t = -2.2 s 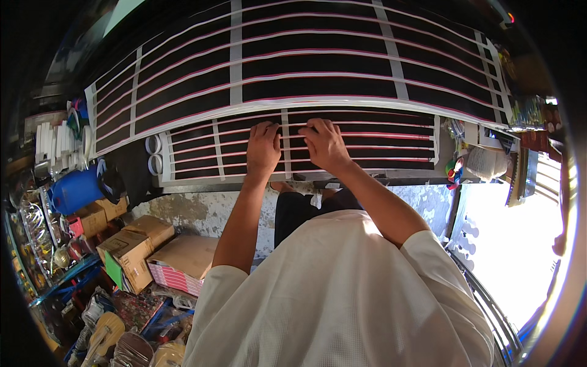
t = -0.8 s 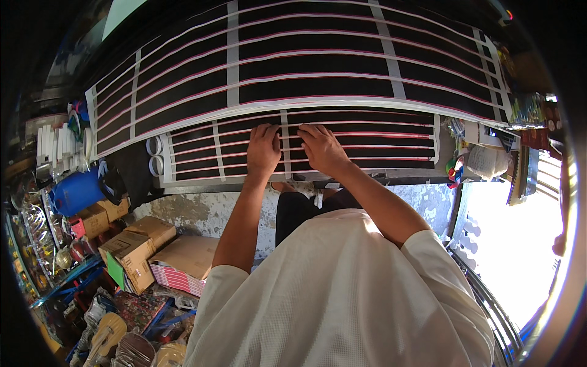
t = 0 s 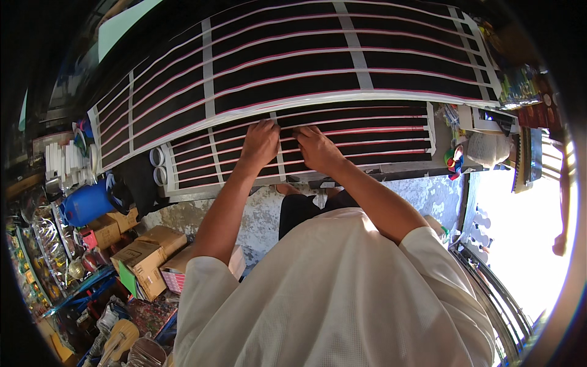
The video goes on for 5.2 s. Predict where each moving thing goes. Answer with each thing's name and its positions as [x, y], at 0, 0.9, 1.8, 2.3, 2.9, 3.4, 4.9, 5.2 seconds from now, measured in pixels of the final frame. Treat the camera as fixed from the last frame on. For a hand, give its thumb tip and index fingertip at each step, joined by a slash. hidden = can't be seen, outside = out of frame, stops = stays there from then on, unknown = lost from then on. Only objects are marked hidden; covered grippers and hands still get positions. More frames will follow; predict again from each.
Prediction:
left hand: [275, 138]/[276, 131] [274, 140]/[274, 132] [273, 139]/[272, 133] [274, 134]/[274, 131] [231, 156]/[221, 144] [222, 149]/[209, 137] [239, 150]/[227, 139] [270, 148]/[257, 135]
right hand: [303, 147]/[294, 135] [303, 148]/[294, 138] [302, 149]/[293, 136] [302, 147]/[294, 135] [419, 117]/[426, 113] [421, 110]/[425, 108] [415, 118]/[419, 110] [315, 144]/[308, 129]

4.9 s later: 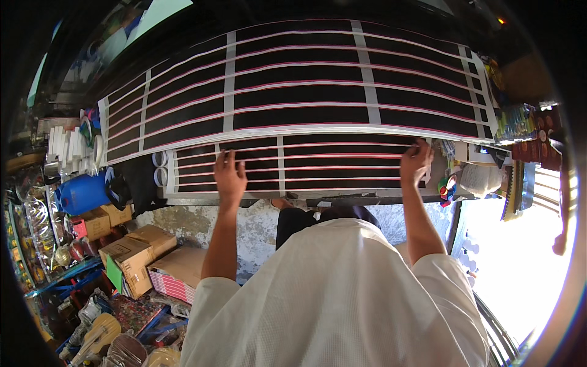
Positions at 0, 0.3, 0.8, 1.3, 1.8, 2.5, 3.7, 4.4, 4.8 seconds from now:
left hand: [242, 161]/[232, 149] [272, 163]/[262, 149] [274, 163]/[267, 148] [280, 162]/[273, 146] [280, 161]/[277, 145] [276, 159]/[270, 144] [280, 141]/[278, 133] [275, 147]/[274, 138] [275, 144]/[272, 135]
right hand: [414, 146]/[418, 139] [316, 163]/[311, 149] [299, 158]/[294, 145] [297, 158]/[291, 146] [297, 158]/[291, 146] [298, 159]/[293, 145] [301, 161]/[290, 145] [301, 163]/[290, 148] [301, 158]/[291, 144]

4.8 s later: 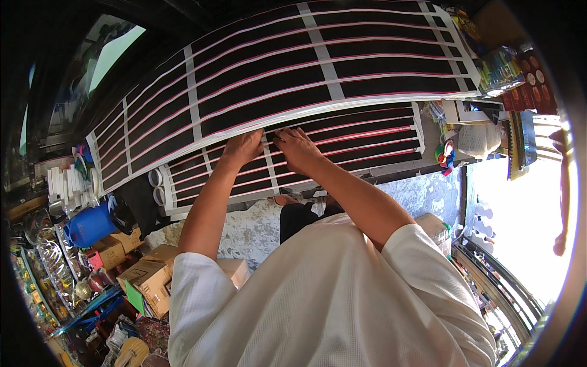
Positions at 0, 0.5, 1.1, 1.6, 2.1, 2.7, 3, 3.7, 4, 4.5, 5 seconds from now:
left hand: [261, 143]/[256, 135] [262, 145]/[259, 136] [260, 143]/[256, 133] [242, 147]/[234, 134] [247, 149]/[239, 137] [247, 150]/[239, 138] [248, 149]/[240, 136] [265, 150]/[260, 133] stops
right hand: [288, 152]/[276, 140] [287, 151]/[276, 141] [303, 145]/[297, 132] [398, 104]/[415, 94] [400, 91]/[409, 84] [402, 93]/[409, 87] [409, 105]/[415, 100] [277, 144]/[270, 131] stops

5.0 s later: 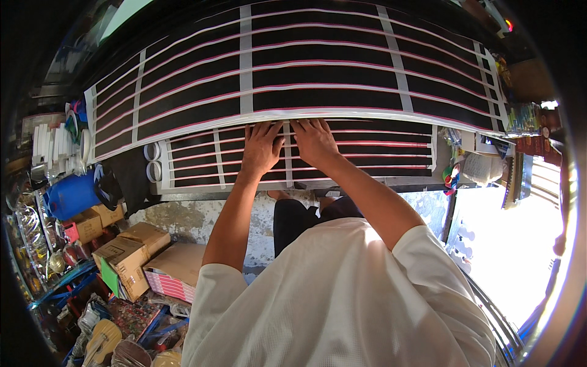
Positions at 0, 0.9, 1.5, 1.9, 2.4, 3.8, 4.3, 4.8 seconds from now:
left hand: [283, 140]/[280, 121] [283, 139]/[281, 120] [283, 137]/[277, 120] [282, 137]/[277, 120] [284, 117]/[285, 104] [283, 112]/[293, 94] [287, 109]/[293, 93] [295, 110]/[300, 92]

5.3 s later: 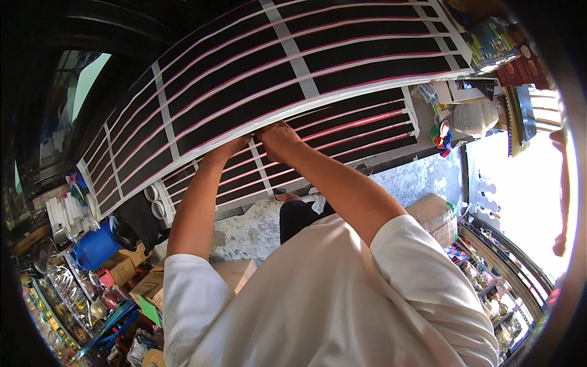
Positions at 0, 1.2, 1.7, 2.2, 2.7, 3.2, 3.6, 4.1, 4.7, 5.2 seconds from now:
left hand: [249, 126]/[249, 112] [278, 235]/[277, 234] [280, 234]/[279, 233] unknown

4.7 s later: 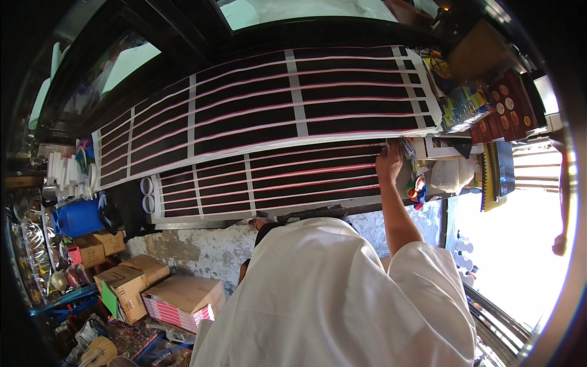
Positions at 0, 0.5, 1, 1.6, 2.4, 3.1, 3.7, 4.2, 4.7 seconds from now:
roll of white masking tape: [93, 177] [93, 177] [93, 177] [93, 177] [93, 177] [91, 178] [88, 184] [319, 205] [315, 206]
right hand: [384, 148]/[387, 140] [385, 173]/[386, 162] [383, 173]/[385, 162] [384, 173]/[387, 164] [358, 223]/[359, 214] [339, 251]/[341, 243] [385, 208]/[383, 200] [357, 211]/[355, 191] [324, 210]/[322, 194]

